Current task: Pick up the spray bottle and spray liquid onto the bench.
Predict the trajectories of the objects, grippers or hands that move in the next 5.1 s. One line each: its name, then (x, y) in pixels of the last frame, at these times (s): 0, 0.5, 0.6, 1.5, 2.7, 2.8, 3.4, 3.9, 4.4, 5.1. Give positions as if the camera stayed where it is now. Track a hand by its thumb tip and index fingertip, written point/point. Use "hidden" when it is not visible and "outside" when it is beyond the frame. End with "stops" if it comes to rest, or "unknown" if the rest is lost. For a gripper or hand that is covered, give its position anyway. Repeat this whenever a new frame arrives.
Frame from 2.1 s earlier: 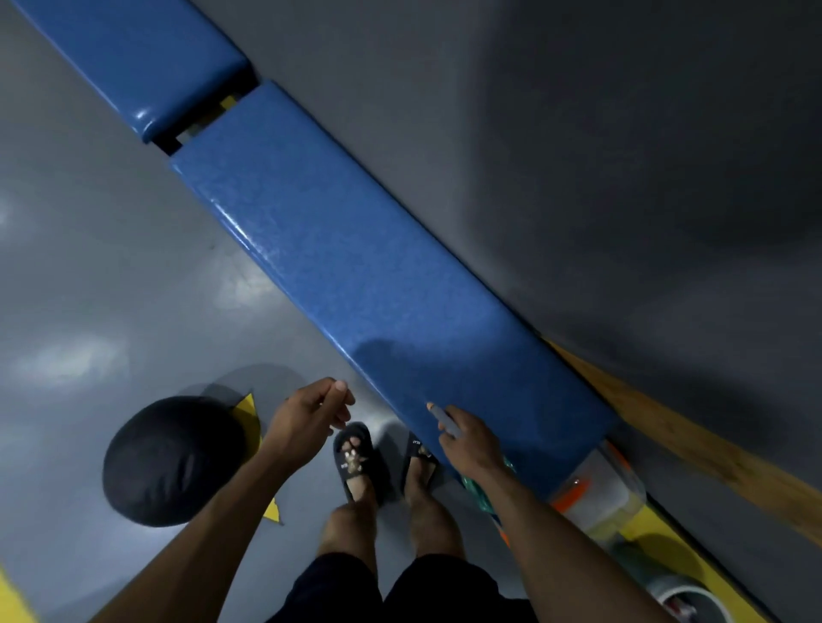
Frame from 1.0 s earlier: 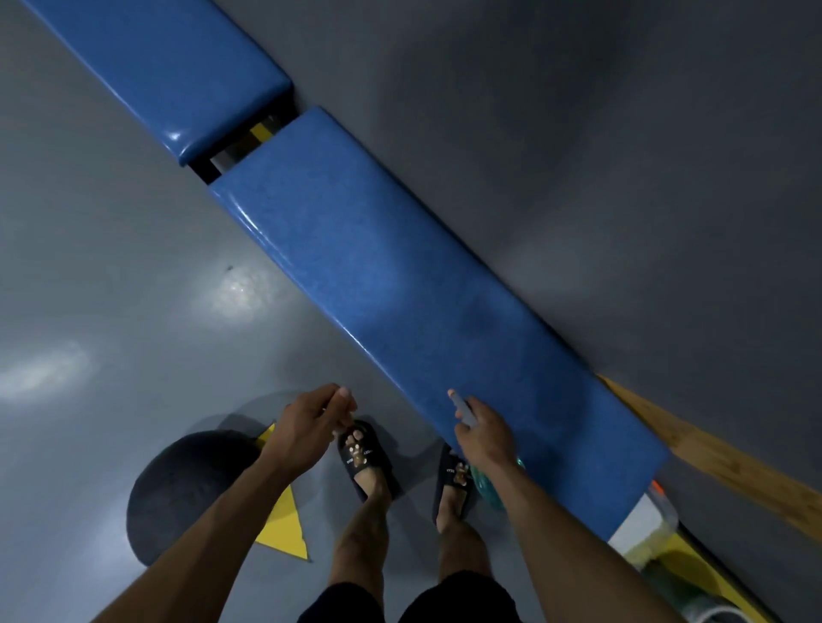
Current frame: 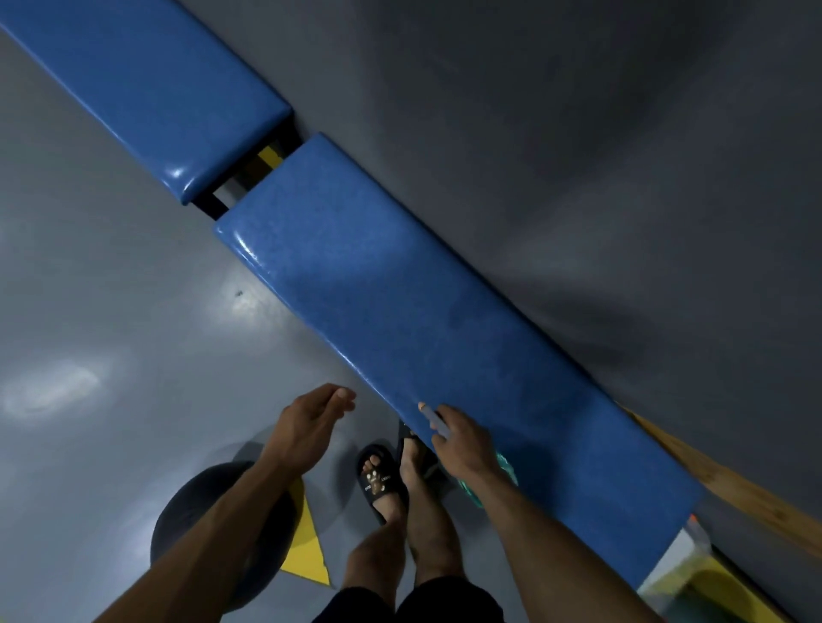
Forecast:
green spray bottle with grey nozzle: (473, 462) (523, 383) (518, 385) (432, 336) (350, 267) (332, 274) (326, 221) (276, 204) (158, 195) (198, 135)
left hand: (342, 390)/(355, 397) (346, 354)/(359, 365) (346, 349)/(360, 359) (229, 294)/(249, 317) (154, 207)/(179, 228) (153, 199)/(179, 221) (124, 162)/(150, 183) (86, 126)/(109, 149) outside outside/(3, 85)
right hand: (435, 432)/(435, 428) (504, 345)/(501, 341) (496, 351)/(494, 345) (424, 297)/(419, 289) (339, 236)/(332, 224) (318, 249)/(311, 235) (314, 190)/(314, 183) (259, 182)/(260, 178) (146, 171)/(146, 164) (196, 104)/(199, 94)

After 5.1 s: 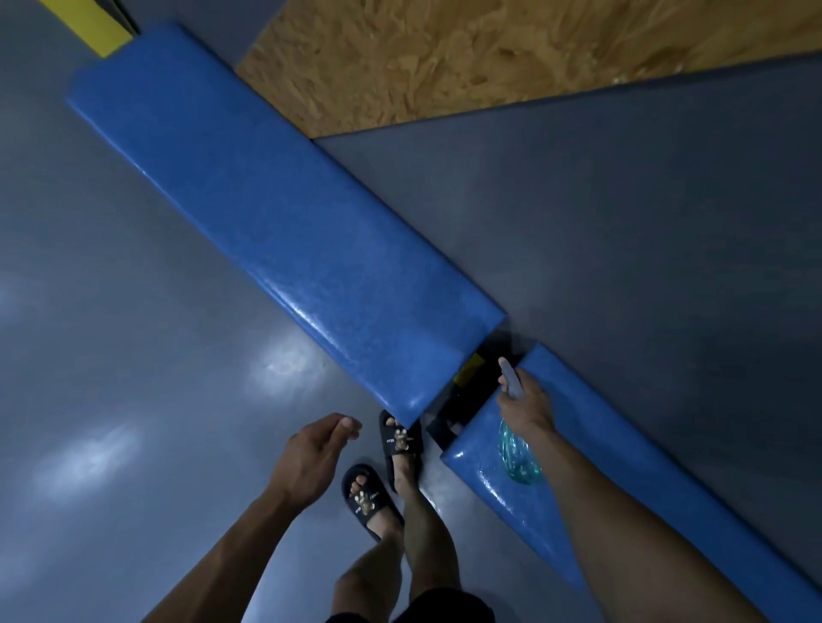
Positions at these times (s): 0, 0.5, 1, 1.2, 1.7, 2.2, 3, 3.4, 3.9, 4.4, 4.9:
green spray bottle with grey nozzle: (516, 435) (507, 381) (460, 375) (429, 400) (341, 378) (356, 339) (375, 252) (334, 217) (272, 251) (229, 209) (246, 174)
left hand: (346, 418)/(360, 431) (350, 352)/(364, 365) (305, 338)/(318, 358) (277, 328)/(295, 350) (203, 306)/(218, 323) (177, 268)/(197, 292) (200, 184)/(219, 210) (165, 171)/(188, 199) (107, 169)/(131, 199) (38, 155)/(55, 173) (27, 121)/(42, 137)
right hand: (503, 394)/(499, 377) (490, 347)/(485, 336) (442, 345)/(439, 336) (408, 368)/(407, 361) (319, 348)/(325, 340) (342, 307)/(343, 296) (361, 222)/(360, 218) (319, 190)/(320, 187) (247, 239)/(249, 234) (214, 188)/(217, 180) (239, 146)/(242, 141)

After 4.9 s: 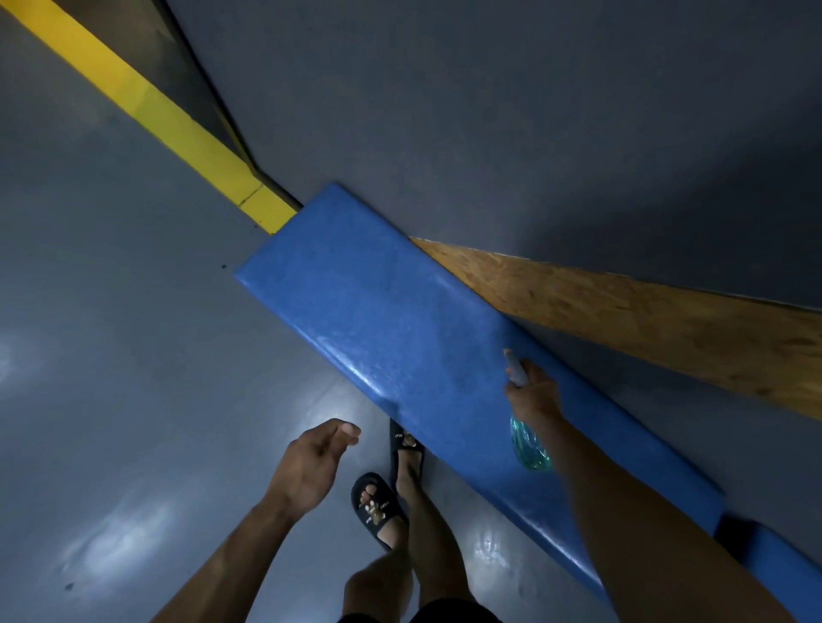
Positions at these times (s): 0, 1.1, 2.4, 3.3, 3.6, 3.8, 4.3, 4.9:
green spray bottle with grey nozzle: (527, 424) (435, 416) (441, 333) (326, 361) (302, 351) (289, 319) (314, 287) (355, 250)
left hand: (347, 426)/(359, 439) (308, 376)/(323, 390) (276, 309)/(289, 320) (172, 291)/(182, 305) (156, 291)/(170, 305) (147, 291)/(159, 305) (172, 264)/(184, 271) (209, 229)/(223, 231)
right hand: (510, 387)/(507, 377) (398, 397)/(393, 385) (421, 309)/(418, 294) (305, 337)/(310, 329) (272, 334)/(279, 320) (259, 312)/(257, 302) (292, 268)/(292, 261) (344, 223)/(345, 220)

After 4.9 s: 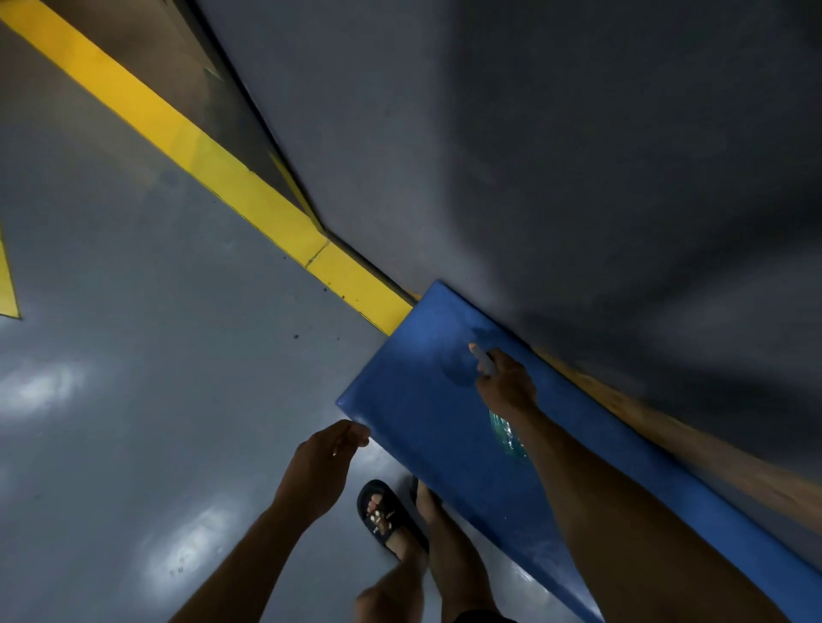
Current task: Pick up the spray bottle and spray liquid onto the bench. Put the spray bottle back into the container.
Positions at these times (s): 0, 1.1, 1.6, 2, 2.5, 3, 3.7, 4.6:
green spray bottle with grey nozzle: (502, 415) outside hidden hidden hidden hidden hidden outside
left hand: (351, 433)/(370, 439) outside unknown
right hand: (484, 377)/(483, 371) outside unknown

